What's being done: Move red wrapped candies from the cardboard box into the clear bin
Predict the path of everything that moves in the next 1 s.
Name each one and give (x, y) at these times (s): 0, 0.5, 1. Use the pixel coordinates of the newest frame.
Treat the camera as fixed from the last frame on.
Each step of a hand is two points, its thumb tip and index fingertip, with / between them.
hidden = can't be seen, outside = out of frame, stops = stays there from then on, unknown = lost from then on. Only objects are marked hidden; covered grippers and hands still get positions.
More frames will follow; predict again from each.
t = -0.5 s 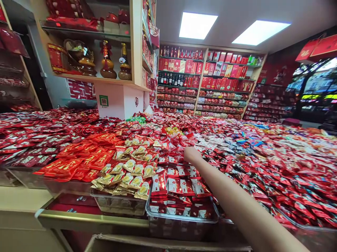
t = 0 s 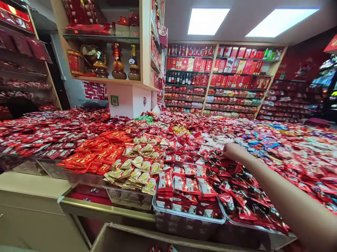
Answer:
red and white wrapped candy: hidden outside (186, 251)
right hand: (222, 151)/(225, 152) (204, 235)/(201, 234) outside/(191, 245)

